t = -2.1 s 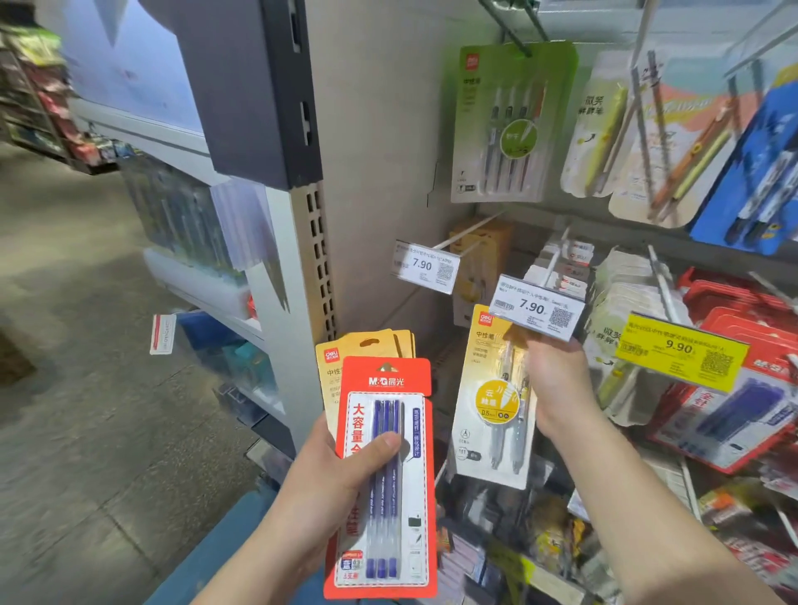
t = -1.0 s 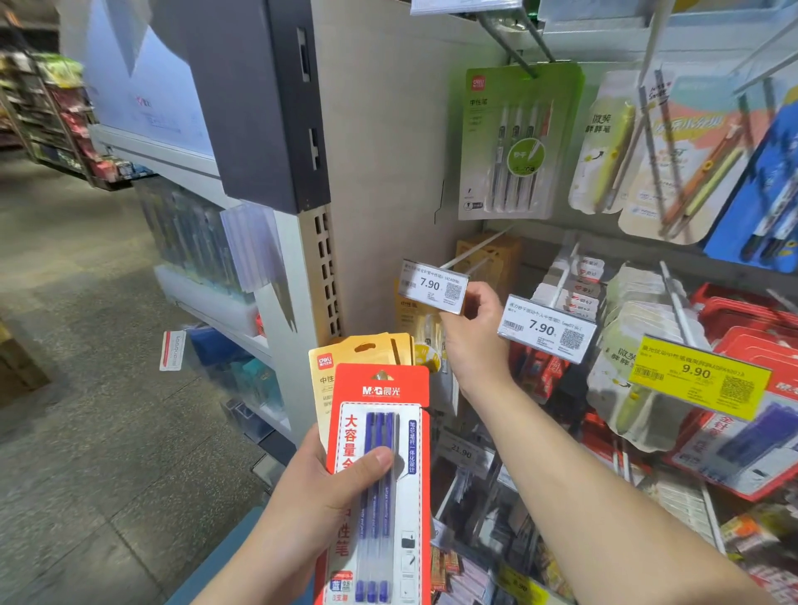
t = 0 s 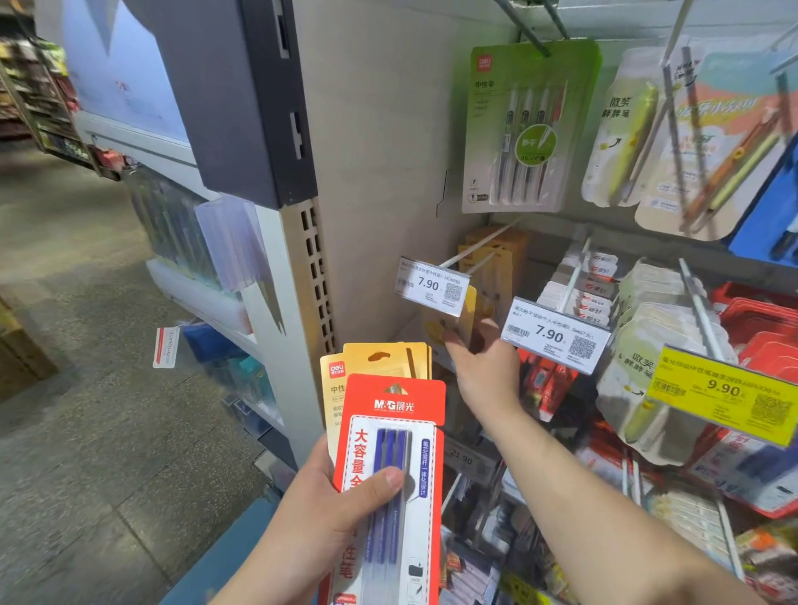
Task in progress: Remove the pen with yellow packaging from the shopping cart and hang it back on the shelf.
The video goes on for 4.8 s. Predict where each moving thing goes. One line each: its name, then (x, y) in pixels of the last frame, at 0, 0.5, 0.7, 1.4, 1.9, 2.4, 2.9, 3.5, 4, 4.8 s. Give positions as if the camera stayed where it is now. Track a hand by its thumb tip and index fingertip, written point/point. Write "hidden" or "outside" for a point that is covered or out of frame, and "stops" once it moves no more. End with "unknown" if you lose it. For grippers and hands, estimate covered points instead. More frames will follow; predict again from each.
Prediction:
yellow pack of grey pens: (449, 327) (471, 314) (471, 308) (479, 300) stops
red pack of blue pens: (389, 499) (384, 500) (382, 500) (398, 510) (459, 570) outside outside outside outside (794, 454)
yellow pack of grey pens: (349, 409) (342, 412) (337, 411) (358, 412) (426, 456) (559, 569) (624, 573) (619, 557) (596, 543) (577, 539)
left hand: (413, 473)/(382, 433) (404, 485)/(373, 436) (409, 483)/(373, 436) (412, 473)/(396, 445) (478, 520)/(474, 491) (577, 567)/(595, 582) (608, 522)/(626, 531) (588, 508)/(603, 506) (578, 501)/(586, 487) (571, 497)/(566, 464)
right hand: (440, 326)/(454, 328) (454, 335)/(481, 363) (502, 371)/(498, 369) (486, 377)/(474, 384) (492, 488)/(499, 473) outside/(665, 594) outside outside outside outside

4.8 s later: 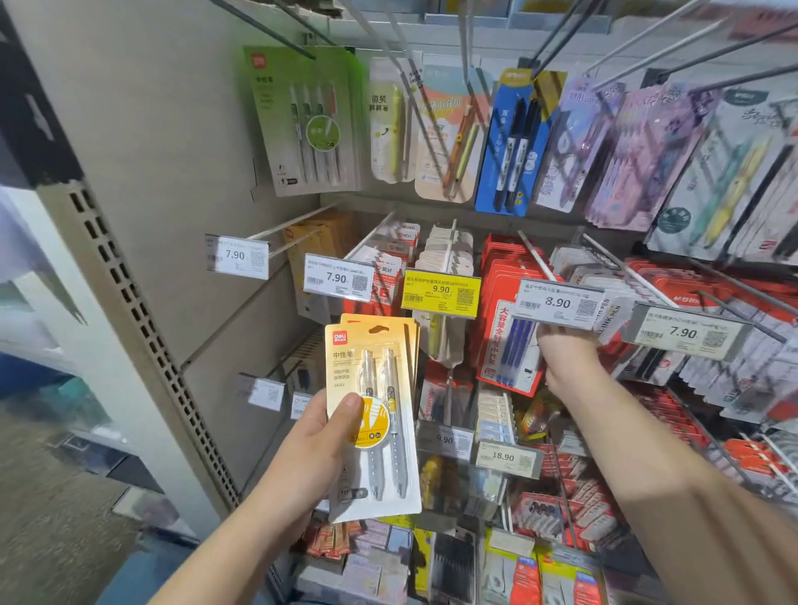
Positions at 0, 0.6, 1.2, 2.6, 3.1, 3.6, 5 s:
red pack of blue pens: (515, 334) (496, 334) stops
yellow pack of grey pens: (372, 420) (357, 431) (284, 436) (262, 319) (259, 314) (264, 312) (294, 291)
yellow pack of grey pens: hidden hidden (250, 392) (208, 391) (207, 385) (210, 389) (206, 394)
left hand: (358, 388)/(366, 374) (347, 400)/(354, 391) (252, 406)/(259, 396) (187, 382)/(192, 368) (187, 375)/(194, 361) (190, 379)/(195, 365) (187, 388)/(193, 372)
right hand: (529, 315)/(531, 303) (428, 386)/(423, 384) (314, 357)/(303, 354) (253, 266)/(257, 263) (264, 268)/(268, 272) (265, 267)/(272, 276) (300, 250)/(305, 259)

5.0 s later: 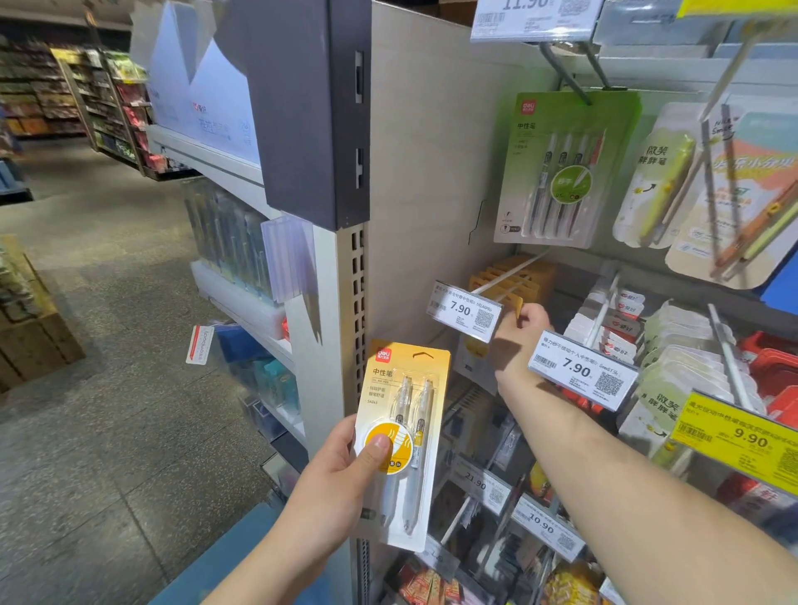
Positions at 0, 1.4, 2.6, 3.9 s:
yellow pack of grey pens: (484, 343) (494, 328) hidden hidden
yellow pack of grey pens: (398, 444) (484, 448) (452, 379) (495, 329)
yellow pack of grey pens: hidden (387, 440) (385, 438) (408, 437)
left hand: (388, 437)/(389, 415) (376, 443)/(379, 419) (372, 443)/(378, 422) (399, 441)/(402, 420)
right hand: (503, 303)/(505, 313) (500, 362)/(496, 368) (482, 319)/(482, 323) (491, 367)/(510, 353)

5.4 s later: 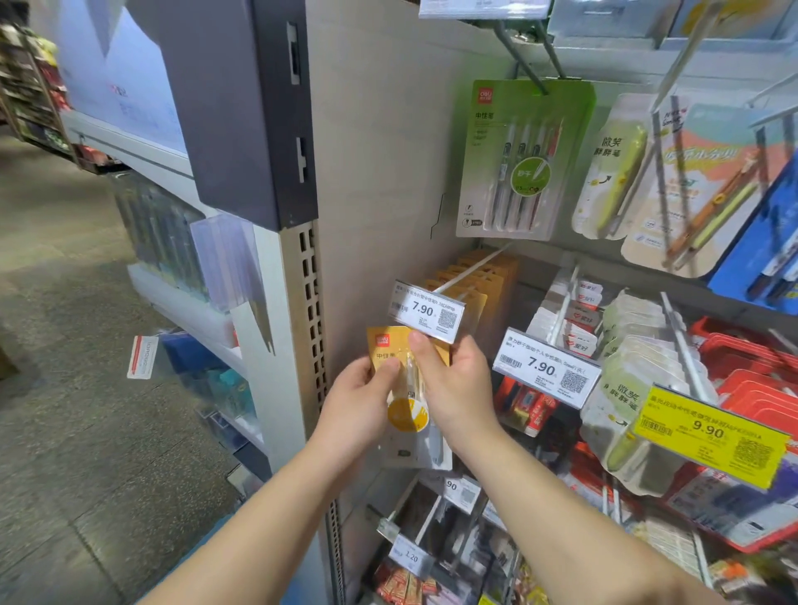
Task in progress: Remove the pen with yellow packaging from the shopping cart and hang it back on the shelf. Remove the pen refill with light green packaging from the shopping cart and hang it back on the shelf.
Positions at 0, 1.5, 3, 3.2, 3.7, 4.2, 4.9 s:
yellow pack of grey pens: (409, 399) (439, 350) hidden hidden hidden hidden hidden
right hand: (413, 333)/(421, 338) (463, 303)/(461, 303) unknown

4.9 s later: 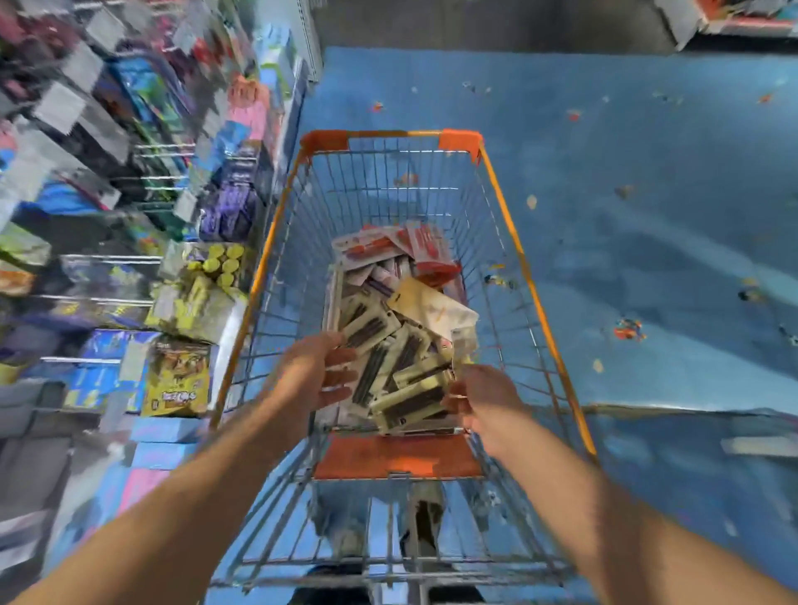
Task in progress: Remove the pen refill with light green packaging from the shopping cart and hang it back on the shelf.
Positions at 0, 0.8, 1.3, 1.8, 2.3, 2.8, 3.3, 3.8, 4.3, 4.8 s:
light green pen refill pack: (411, 403) (430, 386) (432, 381) (424, 380) (411, 376) (395, 369) (391, 370) (407, 375) (399, 372) (400, 371)
stack of light green pen refill packs: (364, 331) (364, 331) (364, 331) (364, 331) (364, 331) (364, 331) (364, 331) (365, 332) (367, 357) (370, 366)
left hand: (338, 337)/(349, 343) (411, 364)/(399, 344) (418, 364)/(402, 350) (424, 387)/(416, 367) (414, 389)/(407, 370) (399, 378)/(394, 366) (393, 364)/(403, 347) (361, 343)/(360, 330) (377, 354)/(355, 339) (382, 358)/(355, 351)
right hand: (459, 369)/(450, 374) (413, 387)/(418, 402) (426, 366)/(454, 380) (431, 369)/(442, 375) (426, 332)/(447, 356) (431, 346)/(442, 351) (391, 341)/(407, 347) (413, 342)/(422, 355) (400, 347)/(410, 344) (401, 346)/(411, 345)

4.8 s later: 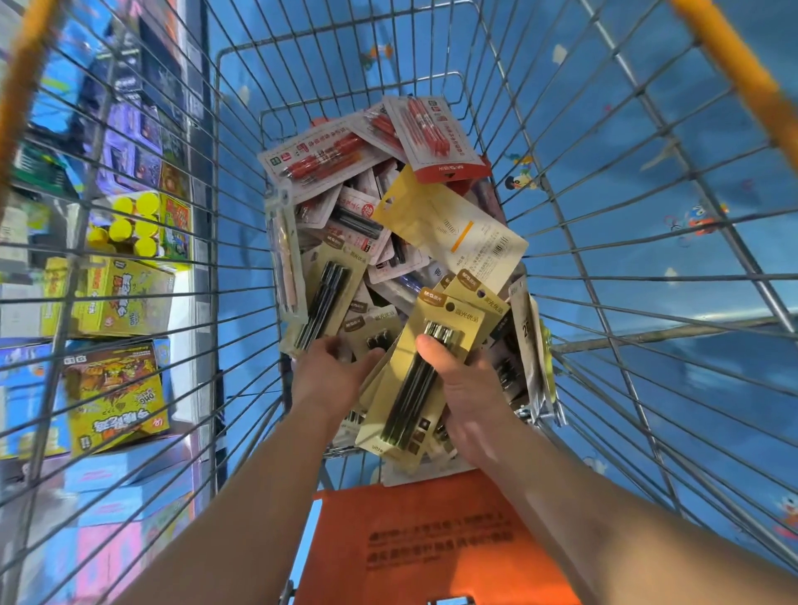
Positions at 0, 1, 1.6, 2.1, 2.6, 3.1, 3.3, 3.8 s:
light green pen refill pack: (418, 377) (347, 339) hidden hidden hidden hidden hidden hidden
stack of light green pen refill packs: (364, 362) (231, 323) hidden hidden hidden hidden hidden hidden
left hand: (382, 345)/(339, 336) (234, 253)/(262, 241) unknown
right hand: (413, 338)/(429, 318) (309, 241)/(316, 228) unknown

